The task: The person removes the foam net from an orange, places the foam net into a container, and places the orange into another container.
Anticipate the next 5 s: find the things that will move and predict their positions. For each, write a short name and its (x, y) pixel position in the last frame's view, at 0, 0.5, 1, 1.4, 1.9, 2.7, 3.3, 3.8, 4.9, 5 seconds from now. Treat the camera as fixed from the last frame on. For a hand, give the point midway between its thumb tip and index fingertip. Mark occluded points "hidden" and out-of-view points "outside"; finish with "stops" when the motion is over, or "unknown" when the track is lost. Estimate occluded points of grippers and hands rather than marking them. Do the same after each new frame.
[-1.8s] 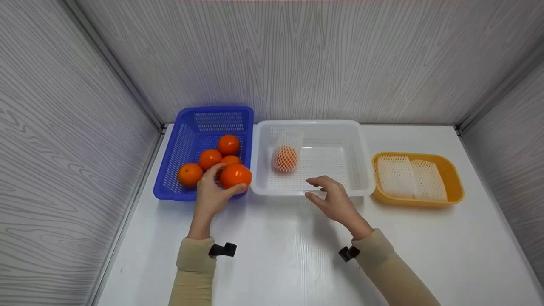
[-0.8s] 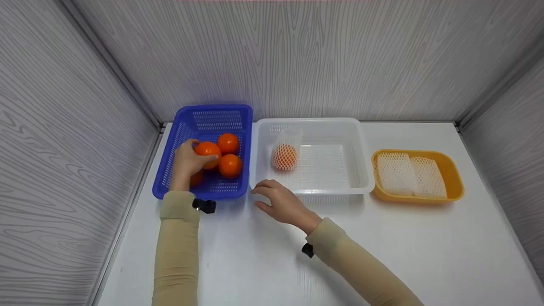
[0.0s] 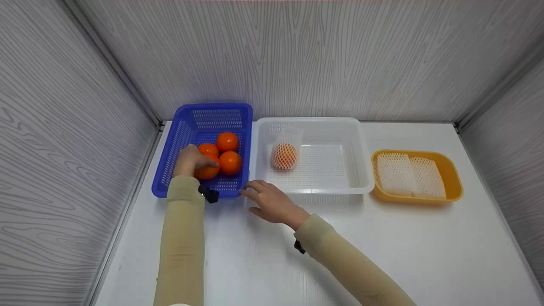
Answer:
orange: (284, 156) (284, 156) (284, 156) (284, 156) (284, 156) (284, 156) (284, 156) (289, 161) (291, 173) (291, 172)
white foam net: (286, 150) (286, 150) (286, 150) (286, 150) (286, 150) (286, 150) (286, 150) (293, 154) (295, 170) (295, 169)
left hand: (204, 154) (210, 158) (211, 161) (216, 154) (230, 148) (267, 147) (278, 144) (288, 148) (291, 166) (291, 165)
right hand: (241, 197) (242, 198) (242, 198) (250, 192) (274, 179) (310, 175) (310, 185) stops

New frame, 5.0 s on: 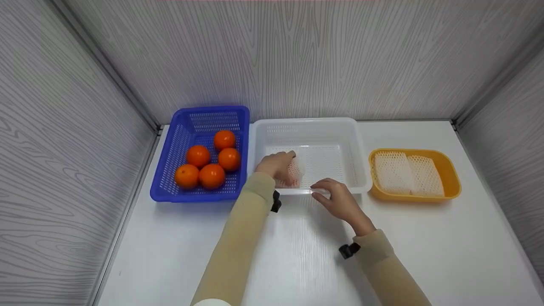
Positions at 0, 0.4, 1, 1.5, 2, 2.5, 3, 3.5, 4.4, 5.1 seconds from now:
orange: (288, 173) (289, 167) (298, 174) (301, 197) (304, 218) (305, 221) (306, 223) (306, 226) stops
white foam net: (292, 170) (292, 162) (299, 168) (302, 193) (305, 214) (306, 218) (307, 219) (307, 222) stops
left hand: (289, 166) (289, 158) (295, 165) (299, 190) (303, 212) (304, 216) (304, 216) (302, 215) (295, 212) (296, 211)
right hand: (308, 187) (307, 183) (310, 175) (313, 197) (315, 211) (311, 212) (313, 215) (310, 215) stops

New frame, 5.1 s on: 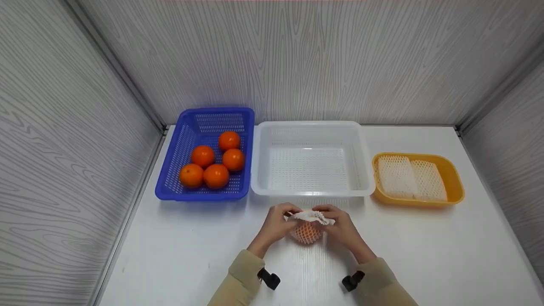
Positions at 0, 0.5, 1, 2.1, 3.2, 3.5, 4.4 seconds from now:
white foam net: (309, 225) (308, 224) (309, 219) (324, 209) (414, 171) (421, 174) (416, 177)
left hand: (299, 212) (300, 216) (302, 211) (307, 222) (307, 226) stops
right hand: (308, 216) (308, 216) (310, 208) (325, 196) (420, 159) (432, 162) (406, 175)

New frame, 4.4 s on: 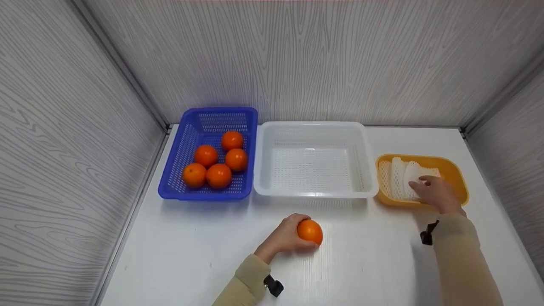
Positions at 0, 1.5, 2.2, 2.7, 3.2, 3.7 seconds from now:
orange: (309, 232) (279, 198) (239, 174) (222, 163) (212, 153) (214, 152)
left hand: (311, 227) (280, 192) (239, 164) (221, 153) (211, 143) (212, 143)
right hand: (410, 177) (343, 169) (296, 182) (268, 195) (251, 205) (246, 208)

